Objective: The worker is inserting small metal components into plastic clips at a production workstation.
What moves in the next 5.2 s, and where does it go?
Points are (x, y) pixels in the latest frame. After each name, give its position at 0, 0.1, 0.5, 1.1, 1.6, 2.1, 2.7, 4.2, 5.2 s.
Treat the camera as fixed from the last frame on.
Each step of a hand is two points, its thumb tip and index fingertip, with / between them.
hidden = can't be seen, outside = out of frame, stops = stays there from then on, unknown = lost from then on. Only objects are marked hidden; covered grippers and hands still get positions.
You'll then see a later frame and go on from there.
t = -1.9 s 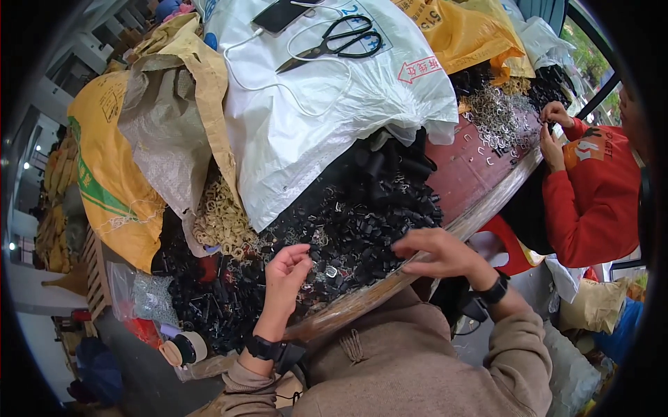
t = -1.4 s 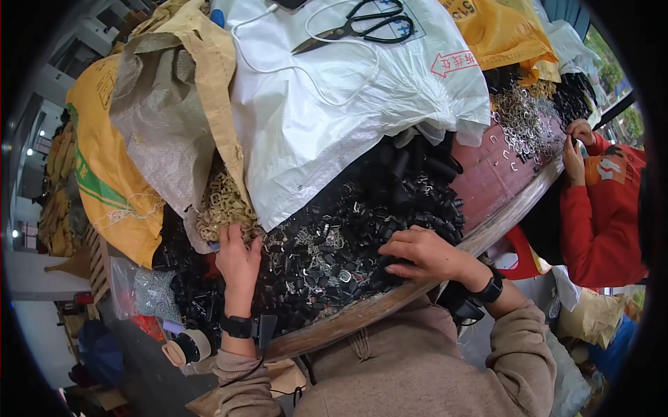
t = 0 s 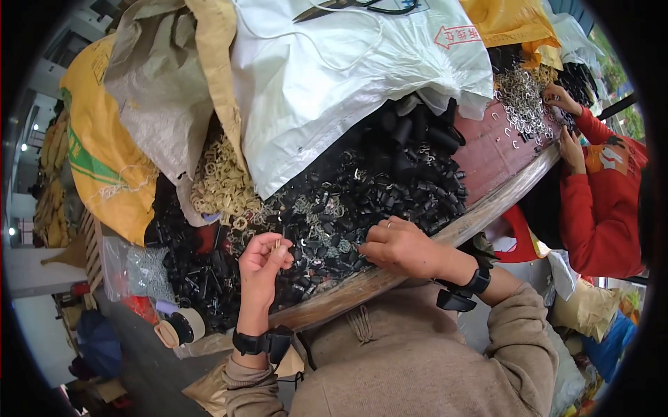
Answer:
beige plastic ring piece: (278, 246) (280, 247) (283, 241) (291, 231) (266, 229) stops
left hand: (282, 248)/(280, 237) (284, 249)/(283, 237) (287, 245)/(287, 229) (299, 235)/(293, 216) (283, 245)/(262, 222) (331, 259)/(331, 254) (322, 258)/(321, 257) (290, 246)/(284, 237) (234, 251)/(237, 237)
right hand: (377, 257)/(368, 250) (367, 259)/(361, 252) (354, 252)/(355, 249) (352, 253)/(355, 245) (344, 253)/(347, 247) (330, 250)/(337, 246) (331, 246)/(336, 242) (356, 249)/(358, 248) (357, 243)/(358, 239)

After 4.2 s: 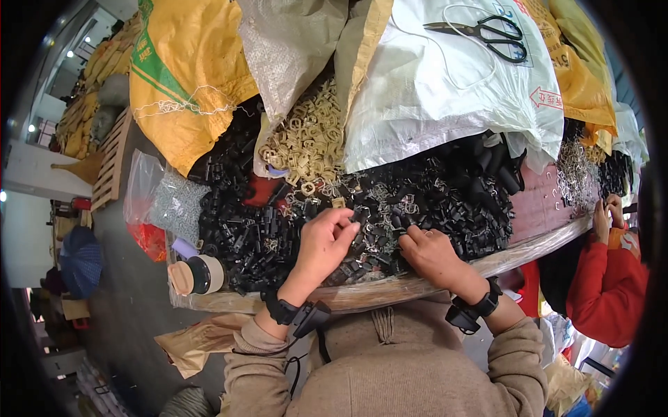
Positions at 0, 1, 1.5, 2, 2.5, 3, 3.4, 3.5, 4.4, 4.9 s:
black plastic clip core: hidden (309, 217) (376, 242) (374, 250) (370, 246) (373, 250) (379, 248) (380, 248) (398, 247) (407, 248)
left hand: (355, 225)/(350, 214) (298, 211)/(304, 198) (379, 251)/(383, 237) (396, 255)/(391, 249) (392, 249)/(387, 248) (395, 251)/(387, 254) (403, 251)/(395, 256) (403, 251)/(395, 256) (389, 251)/(402, 236) (394, 254)/(403, 243)
right hand: (409, 249)/(413, 248) (418, 242)/(419, 239) (410, 250)/(411, 248) (399, 258)/(397, 258) (396, 255)/(394, 260) (398, 259)/(395, 260) (405, 256)/(400, 261) (406, 256)/(401, 260) (413, 259)/(415, 254) (409, 258)/(414, 209)

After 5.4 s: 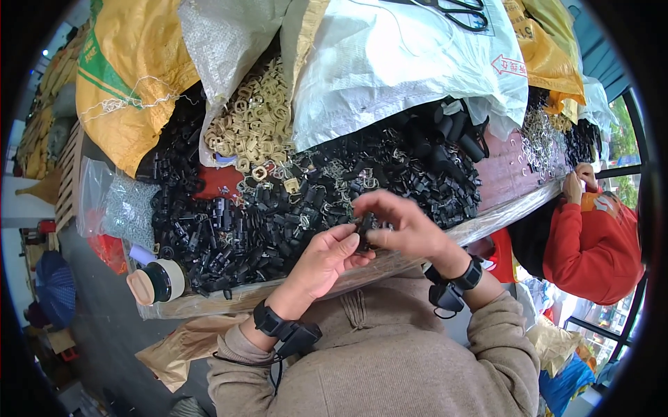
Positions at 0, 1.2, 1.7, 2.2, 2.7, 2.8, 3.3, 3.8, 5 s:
beige plastic ring piece: (291, 186) (291, 186) (291, 186) (291, 186) (291, 186) (291, 186) (314, 199) (342, 215) (380, 216)
black plastic clip core: (364, 231) (337, 212) (341, 217) (356, 219) (357, 230) (356, 229) (308, 192) (318, 201) (354, 211)
U-shaped metal clip: hidden (359, 200) (355, 229) (359, 234) hidden hidden hidden hidden hidden
left hand: (353, 234)/(368, 225) (325, 217)/(338, 210) (325, 221)/(344, 215) (343, 230)/(356, 222) (350, 241)/(359, 233) (350, 240)/(359, 232) (311, 206)/(302, 186) (311, 216)/(328, 203) (349, 222)/(357, 210)
right hand: (376, 239)/(361, 203) (367, 195)/(366, 196) (366, 228)/(367, 225) (371, 226)/(376, 225) (369, 239)/(373, 237) (367, 239)/(373, 236) (361, 235)/(369, 229) (355, 232)/(359, 216) (387, 215)/(385, 207)

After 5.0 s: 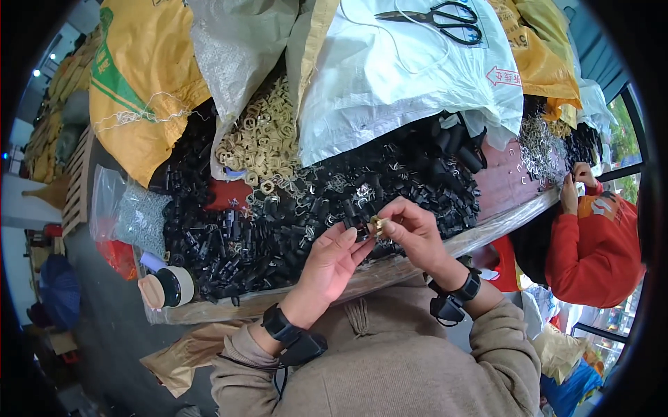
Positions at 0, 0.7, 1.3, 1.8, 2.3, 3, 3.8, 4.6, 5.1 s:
beige plastic ring piece: (379, 226) (374, 262) (392, 249) (381, 250) (369, 248) (379, 235) hidden (373, 247) (375, 242)
black plastic clip core: (355, 222) (372, 241) (387, 257) (380, 242) (369, 241) (376, 225) (394, 248) (377, 238) (378, 236)
small black plastic button: hidden hidden hidden hidden hidden (397, 242) (399, 247) (383, 232) (385, 232)
black cylindrical plastic housing: (470, 160) (470, 160) (470, 160) (470, 160) (470, 160) (470, 160) (470, 160) (469, 162) (513, 172)
left hand: (350, 232)/(358, 222) (355, 255)/(366, 252) (376, 248)/(385, 249) (373, 249)/(382, 248) (361, 247)/(371, 245) (376, 236)/(376, 227) (387, 249)/(397, 252) (366, 245)/(372, 238) (366, 240)/(375, 233)
right hand: (386, 226)/(384, 218) (382, 258)/(377, 253) (397, 244)/(394, 239) (407, 244)/(407, 231) (447, 201)/(450, 191) (404, 242)/(401, 243) (396, 254)/(400, 238) (474, 173)/(479, 155) (524, 174)/(510, 160)

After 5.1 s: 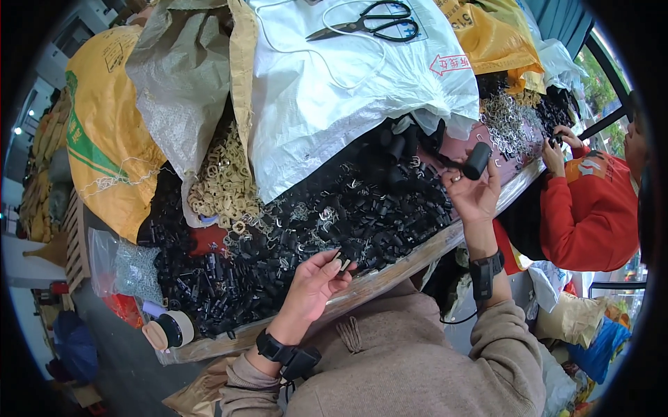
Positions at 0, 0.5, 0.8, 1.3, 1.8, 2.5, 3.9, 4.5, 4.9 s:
beige plastic ring piece: (342, 263) (354, 268) (351, 274) hidden hidden hidden hidden hidden hidden
black plastic clip core: (347, 255) (361, 268) (353, 267) (341, 266) hidden hidden hidden hidden hidden
black cylindrical plastic housing: (477, 161) (384, 265) (377, 272) (366, 269) (365, 282) (369, 277) hidden hidden hidden
left hand: (334, 262)/(343, 253) (352, 272)/(358, 259) (357, 280)/(358, 266) (354, 276)/(348, 250) (356, 285)/(333, 243) (357, 282)/(342, 243) (244, 249)/(228, 233) (219, 259)/(209, 247) (210, 266)/(207, 254)
right hand: (489, 159)/(472, 149) (382, 282)/(375, 251) (376, 292)/(364, 261) (361, 285)/(352, 252) (381, 312)/(334, 263) (390, 261)/(337, 250) (464, 290)/(464, 266) (378, 279)/(368, 260) (347, 247)/(347, 244)

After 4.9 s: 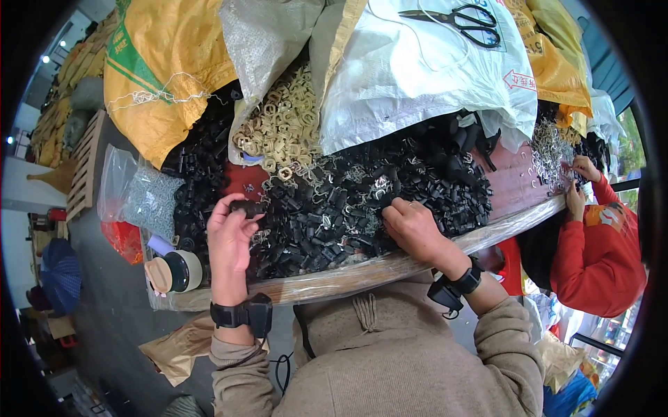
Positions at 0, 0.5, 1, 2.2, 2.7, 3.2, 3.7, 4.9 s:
black plastic clip core: (247, 208) (339, 226) (363, 233) (348, 225) (354, 227) (353, 225) (368, 220) (380, 231)
left hand: (244, 208)/(243, 194) (337, 233)/(348, 222) (385, 241)/(380, 232) (369, 225)/(367, 226) (376, 226)/(373, 227) (376, 225)/(372, 227) (362, 219)/(372, 209) (372, 233)/(382, 223)
right hand: (390, 221)/(392, 218) (387, 224)/(382, 215) (388, 231)/(377, 214) (380, 224)/(381, 217) (383, 228)/(384, 233) (382, 225)/(384, 229) (389, 230)/(391, 227) (389, 241)/(392, 236)

